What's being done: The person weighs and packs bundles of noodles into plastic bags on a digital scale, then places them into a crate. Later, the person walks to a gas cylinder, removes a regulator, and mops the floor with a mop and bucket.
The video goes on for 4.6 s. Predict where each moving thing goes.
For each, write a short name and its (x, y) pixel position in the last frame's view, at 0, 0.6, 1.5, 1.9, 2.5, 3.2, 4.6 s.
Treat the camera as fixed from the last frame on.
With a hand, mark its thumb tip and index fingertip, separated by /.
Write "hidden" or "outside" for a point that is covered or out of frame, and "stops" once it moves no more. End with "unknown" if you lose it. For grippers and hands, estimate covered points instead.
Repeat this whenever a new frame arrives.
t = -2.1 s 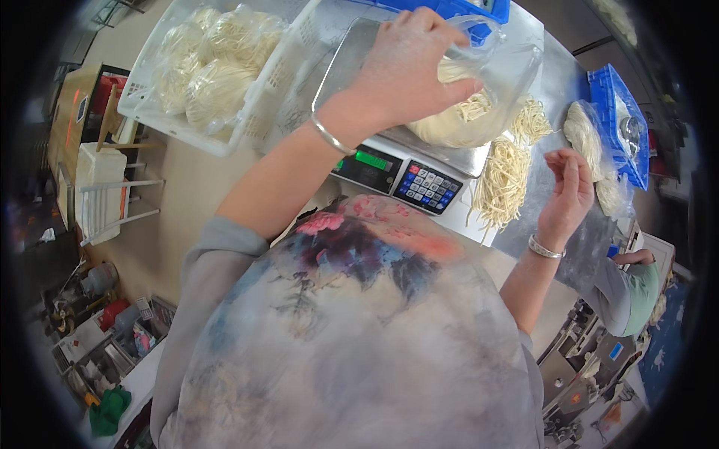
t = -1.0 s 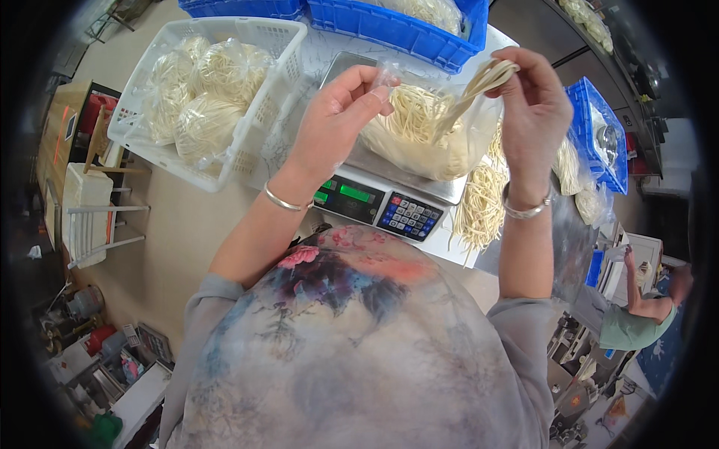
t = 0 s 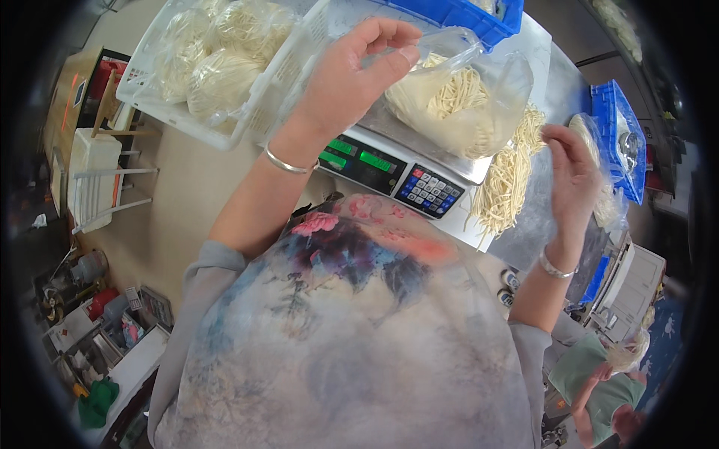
clear plastic bag of noodles: (452, 103) (444, 103) (453, 106) (453, 106) (453, 106) (446, 99) (429, 104)
left hand: (407, 54)/(415, 39) (394, 55)/(400, 43) (380, 38)/(388, 28) (437, 57)/(436, 37) (446, 76)/(443, 41) (461, 147)/(457, 106) (381, 80)/(384, 94)
right hand: (553, 143)/(549, 130) (474, 68)/(466, 55) (656, 188)/(657, 171) (544, 131)/(544, 115) (498, 105)/(507, 103) (497, 86)/(495, 93) (477, 113)/(477, 120)

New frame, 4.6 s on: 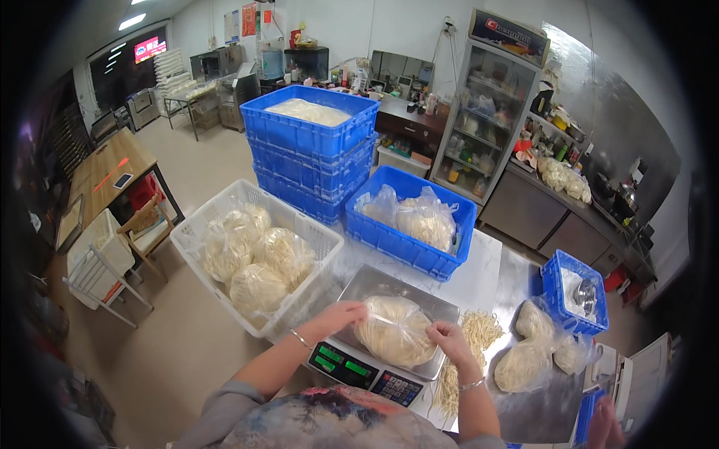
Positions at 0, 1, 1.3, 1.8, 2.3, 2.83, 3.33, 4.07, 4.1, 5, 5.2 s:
clear plastic bag of noodles: (394, 329) (399, 331) (391, 328) (232, 225) (223, 256) stops
clear plastic bag of noodles: (522, 366) (522, 366) (522, 366) (519, 365) (521, 362) (448, 321) (396, 317) stops
left hand: (365, 313)/(367, 322) (370, 315)/(379, 313) (364, 285)/(354, 300) (212, 197)/(217, 199) (204, 262)/(200, 248) (336, 303)/(341, 290) (321, 299)/(325, 288) (390, 291)/(390, 298) (383, 287)/(386, 297) (375, 292)/(384, 270) (375, 293)/(383, 269)
right hand: (428, 330)/(428, 335) (446, 346)/(439, 352) (436, 344)/(437, 339) (531, 370)/(542, 367) (546, 341)/(544, 347) (490, 288)/(492, 294) (479, 316)/(478, 301) (438, 322)/(433, 318) (443, 318)/(440, 313) (392, 302)/(392, 298) (398, 303)/(398, 296)

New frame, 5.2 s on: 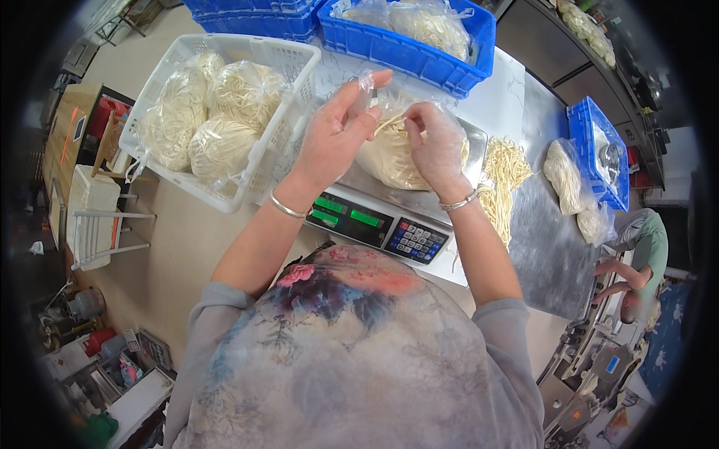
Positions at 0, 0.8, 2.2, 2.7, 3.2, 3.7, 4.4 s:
clear plastic bag of noodles: (404, 150) (420, 138) (406, 158) (397, 165) (401, 153) (401, 151) (223, 79)
few noodle strands: (392, 121) (442, 114) hidden hidden hidden hidden hidden
left hand: (375, 114)/(384, 76) (423, 55)/(443, 38) (433, 92)/(442, 92) (445, 107)/(451, 113) (330, 126)/(339, 136) (361, 135)/(367, 141) (157, 24)/(152, 41)
right hand: (409, 126)/(409, 117) (451, 108)/(450, 107) (442, 121)/(428, 123) (455, 153)/(443, 157) (490, 151)/(474, 162) (475, 143)/(470, 156) (562, 185)/(561, 181)

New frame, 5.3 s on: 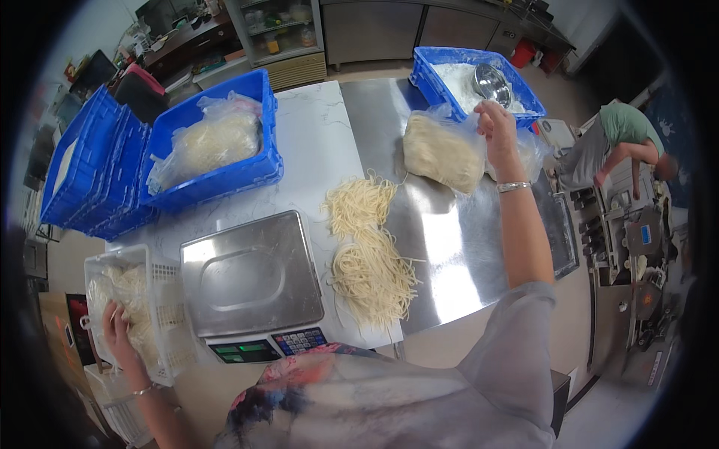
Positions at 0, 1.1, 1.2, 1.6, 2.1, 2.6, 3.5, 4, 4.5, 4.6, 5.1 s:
clear plastic bag of noodles: (444, 152) (205, 307) (204, 308) (198, 322) (191, 333) (200, 329) (183, 328) (195, 322) (197, 321) (197, 321) (204, 317)
small bunch of noodle strands: hidden hidden hidden hidden hidden hidden (180, 281) (148, 264) (399, 247) (432, 269) hidden
left hand: (117, 316)/(114, 304) (165, 296)/(180, 302) (164, 303)/(179, 308) (165, 326)/(163, 322) (141, 328)/(122, 297) (178, 316)/(183, 316) (144, 310)/(151, 304) (147, 307)/(152, 293) (146, 311)/(150, 298) (145, 312)/(149, 299) (177, 306)/(171, 287)
right hand: (483, 102)/(477, 113) (255, 274)/(249, 270) (253, 286)/(247, 280) (261, 302)/(254, 290) (226, 324)/(210, 311) (210, 307)/(208, 302) (183, 281)/(176, 275) (97, 241)/(99, 193) (514, 161)/(477, 150) (500, 181)/(472, 166) (270, 277)/(276, 248)

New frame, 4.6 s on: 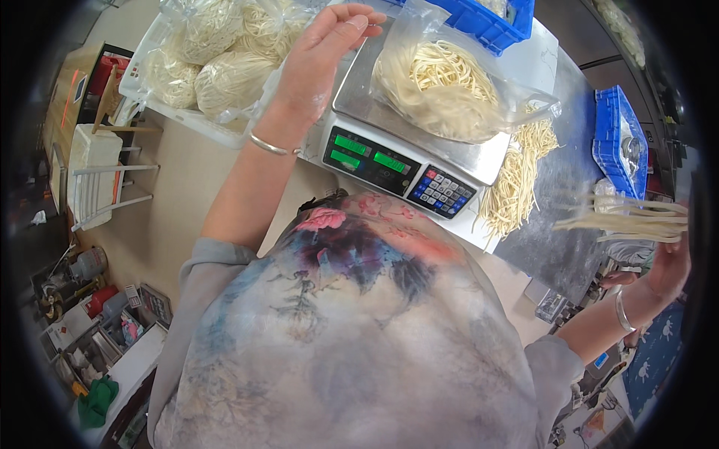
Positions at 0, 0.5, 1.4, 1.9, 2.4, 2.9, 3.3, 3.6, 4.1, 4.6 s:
clear plastic bag of noodles: (440, 90) (461, 94) (444, 97) (457, 97) (437, 97) (413, 87) (227, 35) (214, 36) (295, 9) (253, 33)
smaller clear plastic bag of noodles: (609, 200) (609, 200) (609, 200) (609, 200) (609, 200) (609, 200) (609, 200) (607, 200) (607, 202) (617, 250)
left hand: (359, 21)/(376, 17) (444, 55)/(422, 33) (426, 46)/(415, 58) (408, 44)/(424, 58) (395, 69)/(408, 79) (362, 19)/(360, 28) (225, 2)/(212, 23) (201, 45)/(201, 46) outside (573, 159)/(575, 137)
right hand: (687, 219)/(682, 205) (535, 125)/(542, 110) (492, 80)/(494, 90) (532, 100)/(516, 99) (494, 115)/(498, 124) (517, 126)/(517, 109) (592, 204)/(593, 201) (610, 207)/(619, 214) (623, 209)/(617, 212) (667, 256)/(661, 258)

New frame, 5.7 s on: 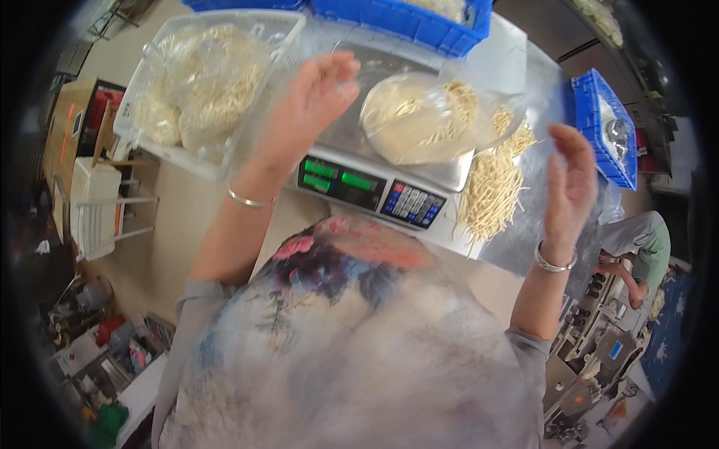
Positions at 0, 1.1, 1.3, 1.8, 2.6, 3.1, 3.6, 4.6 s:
smaller clear plastic bag of noodles: (425, 118) (425, 118) (425, 118) (431, 120) (433, 118) (433, 118) (419, 124) (420, 135)
small bunch of noodle strands: hidden hidden (515, 178) (520, 186) (619, 160) (492, 69) hidden hidden
left hand: (349, 88)/(354, 60) (393, 119)/(396, 114) (410, 163)/(401, 116) (376, 123)/(378, 121) (361, 67)/(397, 63) (361, 51)/(400, 47) (316, 80)/(341, 71) (447, 68)/(441, 93)
right hand: (550, 155)/(557, 133) (521, 180)/(523, 171) (519, 179)/(524, 169) (534, 181)/(537, 178) (667, 163)/(666, 149) (560, 53)/(555, 29) (528, 118)/(533, 109) (484, 91)/(466, 101)

